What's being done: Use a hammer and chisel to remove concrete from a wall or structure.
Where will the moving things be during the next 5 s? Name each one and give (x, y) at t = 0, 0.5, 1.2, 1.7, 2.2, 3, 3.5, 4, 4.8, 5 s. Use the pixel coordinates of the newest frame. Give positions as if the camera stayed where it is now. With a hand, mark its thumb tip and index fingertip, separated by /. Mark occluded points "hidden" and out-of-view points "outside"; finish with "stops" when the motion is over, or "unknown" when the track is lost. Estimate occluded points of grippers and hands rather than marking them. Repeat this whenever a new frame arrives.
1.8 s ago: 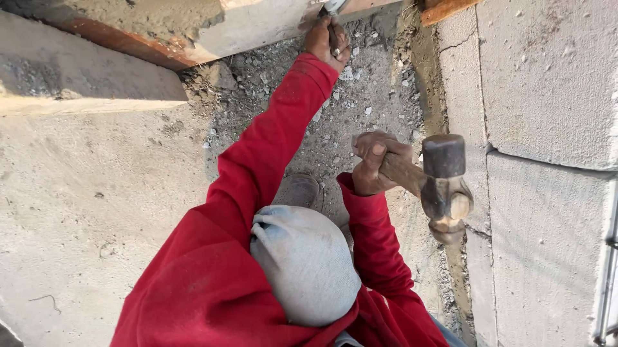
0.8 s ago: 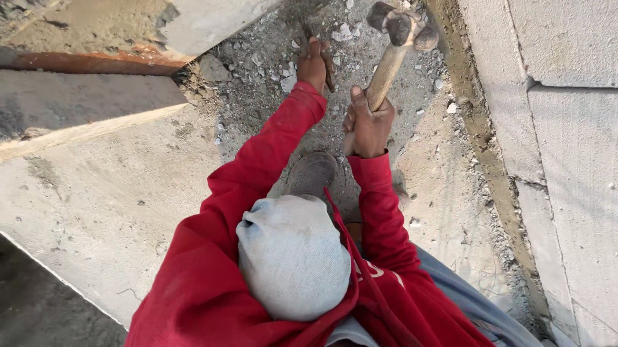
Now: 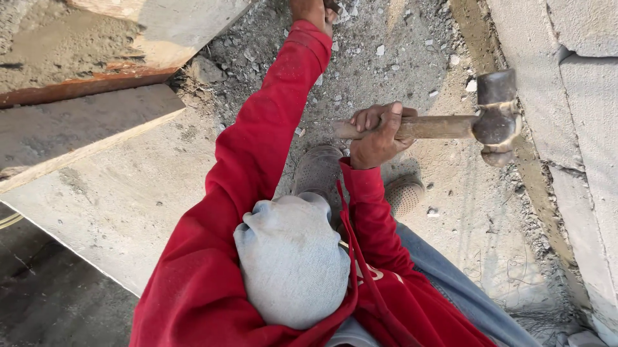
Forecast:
ball-peen hammer with wooden handle: (440, 127) (393, 56) (350, 46) stops
dark metal chisel: (330, 6) (316, 19) (274, 74) (276, 81) (278, 78) (277, 79) (276, 80) stops
left hand: outside outside/(317, 1) (263, 85)/(259, 70) (272, 92)/(268, 78) (272, 89)/(268, 76) (270, 90)/(267, 77) (268, 89)/(264, 75) (268, 93)/(264, 79) stops
right hand: (392, 99)/(386, 111) (368, 79)/(368, 86) (309, 54)/(314, 37) outside outside unknown

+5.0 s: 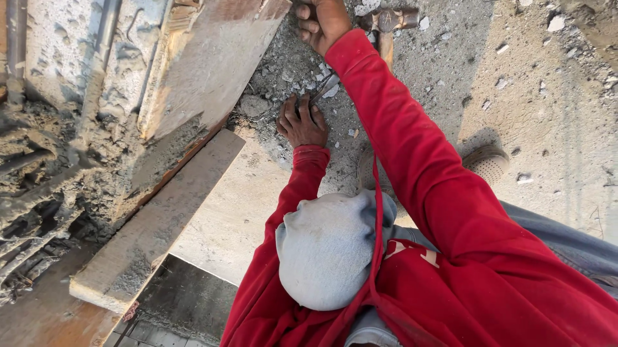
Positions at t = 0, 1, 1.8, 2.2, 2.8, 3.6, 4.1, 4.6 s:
dark metal chisel: (318, 95) (318, 95) (322, 90) (322, 89) (322, 92) (327, 90) (325, 90) (310, 78)
left hand: (313, 108)/(306, 96) (315, 108)/(307, 97) (317, 104)/(311, 93) (316, 105)/(310, 95) (318, 106)/(312, 95) (320, 105)/(313, 93) (319, 104)/(312, 94) (308, 89)/(302, 79)
right hand: outside/(306, 4) outside outside outside outside outside outside/(312, 0) (380, 47)/(390, 23)

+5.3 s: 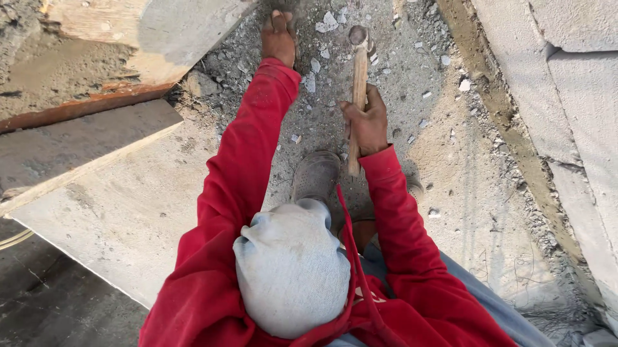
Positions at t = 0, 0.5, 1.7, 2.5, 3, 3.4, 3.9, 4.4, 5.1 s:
ball-peen hammer with wooden handle: (359, 89) (333, 80) (261, 30) (338, 55) (323, 63) (310, 72) (354, 77) (367, 85) (337, 81)
dark metal chisel: (286, 24) outside outside outside outside outside (279, 11) (290, 61) (289, 48)
left hand: (278, 10)/(294, 17) outside outside outside outside outside outside (284, 44)/(296, 47) (284, 37)/(298, 47)
right hand: (346, 104)/(355, 92) (326, 97)/(332, 81) (280, 57)/(294, 61) (321, 72)/(328, 74) (314, 76)/(320, 85) (305, 86)/(311, 96) (332, 89)/(337, 98) (347, 95)/(350, 105) (327, 100)/(333, 97)

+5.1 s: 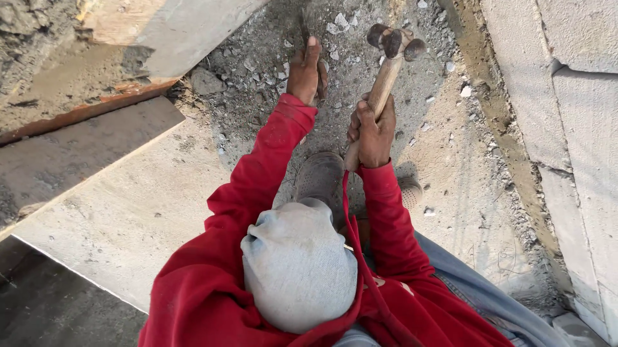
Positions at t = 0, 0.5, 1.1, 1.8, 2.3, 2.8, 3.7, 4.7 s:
ball-peen hammer with wooden handle: (382, 85) (349, 111) (341, 150) (360, 86) (398, 108) (346, 83) (355, 114) (324, 109)
dark metal chisel: (314, 54) (292, 37) (292, 33) (314, 38) (306, 40) (299, 41) (281, 57) (283, 43)
left hand: (311, 43)/(322, 54) (279, 9)/(293, 27) (284, 8)/(298, 21) (296, 21)/(308, 27) unknown
right hand: (361, 104)/(364, 101) (339, 118)/(352, 105) (339, 128)/(343, 117) (341, 98)/(343, 100) (370, 99)/(362, 112) (325, 97)/(329, 108) (332, 117)/(339, 127) (338, 107)/(338, 96)

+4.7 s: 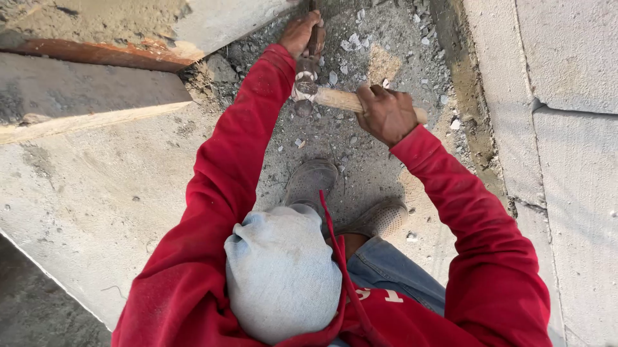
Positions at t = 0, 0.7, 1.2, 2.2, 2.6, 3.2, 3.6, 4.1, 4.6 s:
ball-peen hammer with wooden handle: (346, 100) (344, 140) (345, 118) (354, 113) (365, 144) (353, 90) (358, 86) (369, 80) (395, 124)
dark metal chisel: (313, 33) (319, 44) (321, 42) (326, 31) (325, 22) (323, 24) (329, 24) (347, 29) (264, 66)
left hand: (319, 7)/(321, 20) (323, 18)/(324, 36) (326, 16)/(325, 32) (325, 5)/(326, 18) (324, 2)/(325, 19) (323, 9)/(329, 23) outside/(330, 19) (320, 14)/(330, 32) (274, 84)/(267, 81)
right hand: (360, 101)/(363, 90) (352, 125)/(351, 116) (355, 110)/(360, 103) (365, 107)/(365, 98) (358, 110)/(367, 116) (329, 96)/(335, 108) (333, 93)/(335, 105) (336, 103)/(340, 112) (348, 73)/(357, 58)

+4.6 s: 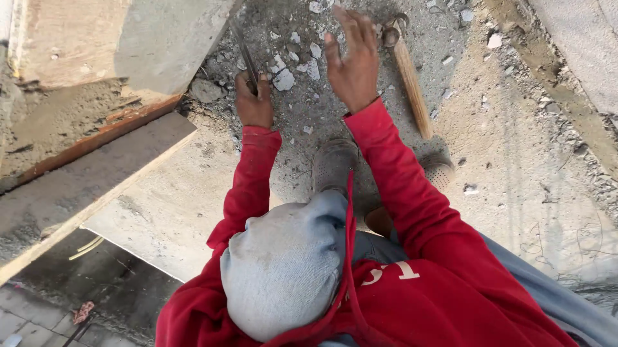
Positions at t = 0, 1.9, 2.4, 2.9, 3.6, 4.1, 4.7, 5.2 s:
ball-peen hammer with wooden handle: (408, 75) (410, 0) (448, 37) (508, 50) outside (404, 45) (347, 73) (347, 73)
dark metal chisel: (247, 60) hidden hidden hidden outside (349, 43) (255, 76) (256, 68)
right hand: (329, 35)/(338, 9) (381, 23)/outside (376, 25)/(374, 26) (403, 7)/(389, 19) (318, 14)/(325, 12) (396, 54)/(414, 46) (271, 88)/(272, 68) (281, 4)/outside

